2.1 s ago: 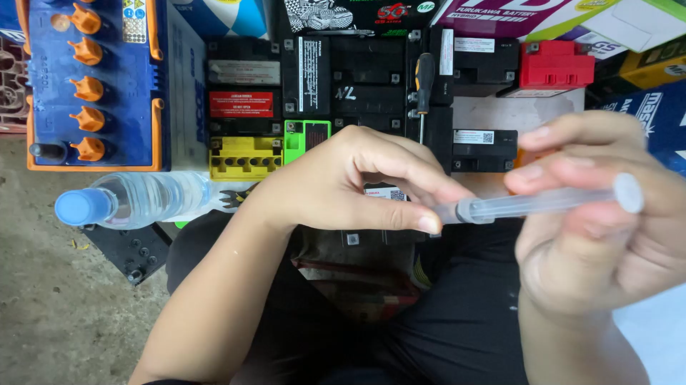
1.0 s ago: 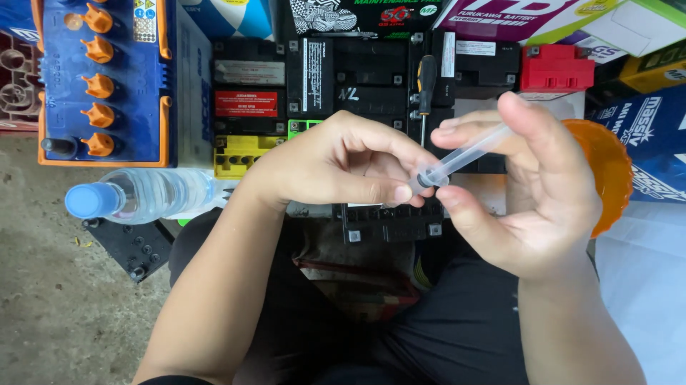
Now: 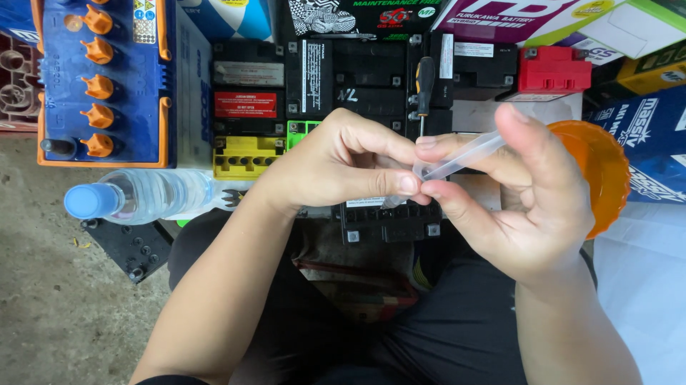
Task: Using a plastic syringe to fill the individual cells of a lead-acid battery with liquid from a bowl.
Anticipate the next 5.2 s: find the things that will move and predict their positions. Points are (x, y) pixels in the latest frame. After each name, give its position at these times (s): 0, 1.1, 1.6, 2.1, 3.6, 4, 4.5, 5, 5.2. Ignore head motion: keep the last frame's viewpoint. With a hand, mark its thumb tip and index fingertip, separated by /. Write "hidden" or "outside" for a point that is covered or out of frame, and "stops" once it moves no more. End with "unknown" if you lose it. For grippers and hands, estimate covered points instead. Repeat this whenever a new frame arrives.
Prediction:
right hand: (430, 192)/(510, 111) (430, 192)/(510, 115) (427, 186)/(499, 114) (424, 190)/(491, 119) (421, 188)/(479, 122) (423, 190)/(472, 126) (422, 188)/(464, 124) (419, 188)/(462, 117) (419, 181)/(462, 109)

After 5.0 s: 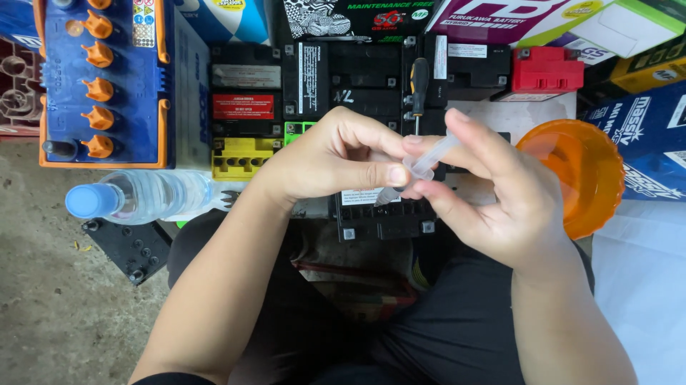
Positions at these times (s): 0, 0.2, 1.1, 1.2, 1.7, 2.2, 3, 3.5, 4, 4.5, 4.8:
clear plastic syringe: (418, 168) (417, 165) (416, 166) (416, 166) (414, 168) (413, 172) (413, 174) (413, 173) (412, 174) (421, 168) (434, 177)
left hand: (400, 180)/(420, 161) (401, 178)/(420, 163) (403, 175)/(423, 161) (403, 175)/(423, 161) (405, 177)/(422, 164) (404, 181)/(423, 162) (404, 182)/(422, 165) (404, 183)/(422, 166) (404, 184)/(422, 166) (405, 179)/(428, 157) (412, 200)/(436, 168)
right hand: (414, 185)/(454, 114) (414, 178)/(453, 106) (412, 174)/(453, 110) (413, 174)/(450, 114) (417, 175)/(447, 121) (418, 177)/(443, 127) (419, 176)/(440, 133) (420, 176)/(439, 138) (420, 178)/(429, 151) (422, 167)/(436, 133) (424, 187)/(442, 147)

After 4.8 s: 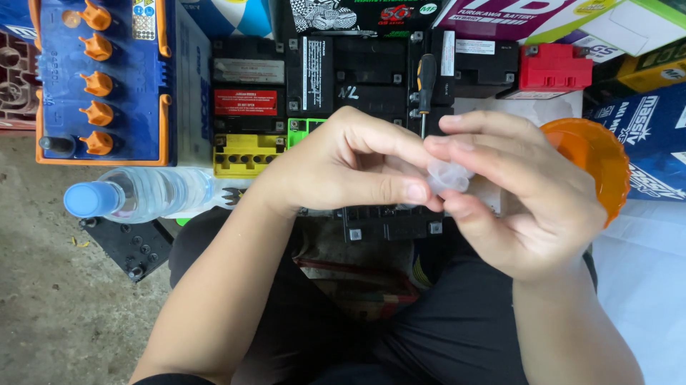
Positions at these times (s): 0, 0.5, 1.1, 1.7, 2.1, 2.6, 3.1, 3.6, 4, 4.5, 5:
clear plastic syringe: (443, 178) (461, 194) (453, 194) (455, 190) (456, 189) (458, 188) (456, 191) (450, 189) stops
left hand: (420, 201)/(445, 169) (432, 211)/(460, 181) (424, 213)/(451, 183) (426, 209)/(454, 176) (429, 207)/(458, 174) (427, 208)/(453, 179) (430, 212)/(454, 182) (426, 209)/(451, 181) (423, 210)/(449, 185) stops
right hand: (432, 188)/(451, 147) (453, 200)/(472, 172) (441, 201)/(464, 171) (455, 193)/(486, 162) (460, 192)/(495, 163) (462, 190)/(491, 163) (462, 188)/(482, 167) (453, 187)/(474, 171) (453, 184)/(467, 171) (457, 185)/(470, 179) (463, 185)/(476, 181)

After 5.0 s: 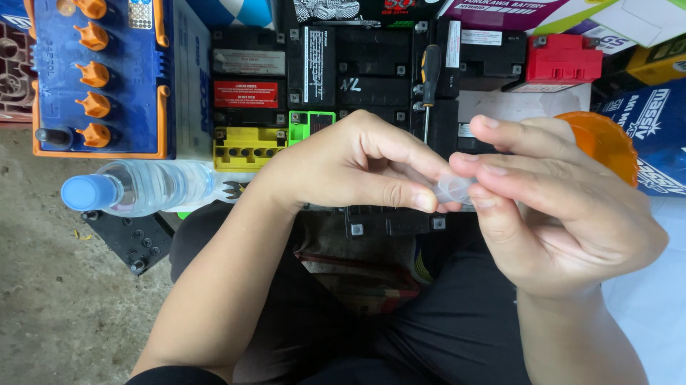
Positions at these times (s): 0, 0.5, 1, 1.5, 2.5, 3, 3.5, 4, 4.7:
clear plastic syringe: (452, 189) (454, 189) (448, 169) (427, 174) (416, 176) (419, 176) (416, 180) stops
left hand: (424, 209)/(451, 185) (425, 211)/(452, 185) (414, 197)/(440, 153) (395, 194)/(421, 167) (391, 199)/(416, 172) (392, 196)/(418, 170) (390, 200)/(413, 177) stops
right hand: (468, 180)/(482, 176) (475, 179)/(492, 175) (432, 203)/(500, 110) (414, 195)/(472, 117) (409, 190)/(442, 133) (412, 188)/(446, 131) (410, 192)/(442, 143) (409, 193)/(434, 148) (406, 195)/(424, 157)

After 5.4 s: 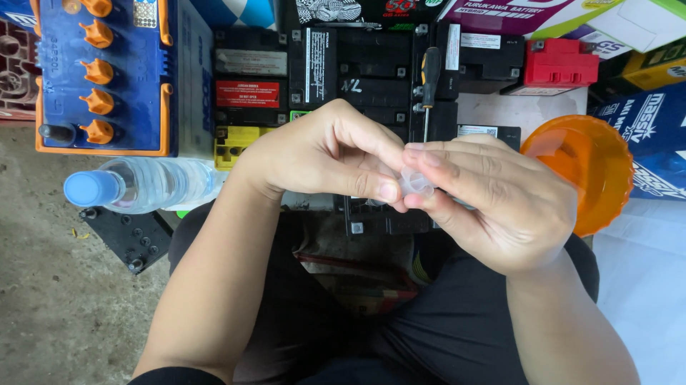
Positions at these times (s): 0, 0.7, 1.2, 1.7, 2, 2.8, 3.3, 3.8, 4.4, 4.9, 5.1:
clear plastic syringe: (414, 184) (419, 174) (505, 135) (493, 95) (472, 116) (451, 131) (447, 128) (450, 124) (518, 163) (529, 208) (532, 195)
small black battery with white label and open cells: (392, 214) (392, 214) (392, 214) (392, 214) (411, 203) (401, 188) (394, 189) (398, 192) (414, 194) stops
left hand: (389, 200)/(415, 176) (392, 189)/(419, 167) (307, 92)/(343, 65) (385, 240)/(353, 136) (386, 227)/(364, 140) (391, 234)/(369, 152) (384, 235)/(357, 161) (378, 234)/(356, 152) (365, 240)/(306, 174) (543, 233)/(517, 216) (548, 212)/(527, 211)
right hand: (404, 195)/(422, 161) (409, 181)/(427, 144) (574, 122)/(611, 79) (508, 118)/(537, 89) (472, 140)/(507, 111) (438, 149)/(466, 114) (433, 146)/(461, 113) (442, 147)/(461, 120) (510, 183)/(522, 163) (516, 220)/(528, 218) (520, 215)/(533, 221)

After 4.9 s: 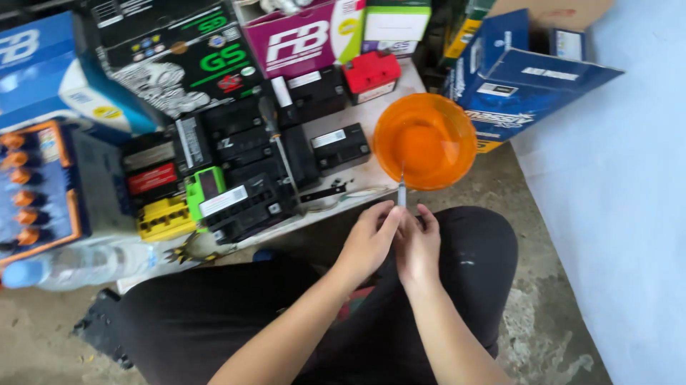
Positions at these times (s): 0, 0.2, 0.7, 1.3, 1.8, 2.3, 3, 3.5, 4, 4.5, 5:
clear plastic syringe: (402, 197) (409, 186) (410, 184) (406, 190) stops
left hand: (400, 211)/(395, 205) (415, 195)/(411, 200) (411, 186)/(412, 201) (406, 184)/(414, 199) (406, 182)/(410, 201) (403, 183)/(409, 198) stops
right hand: (400, 209)/(419, 205) (406, 205)/(430, 207) (407, 191)/(394, 206) (408, 199)/(394, 208) (410, 197)/(394, 203) (408, 196)/(392, 203) (407, 197)/(393, 205) (406, 199)/(392, 207) stops

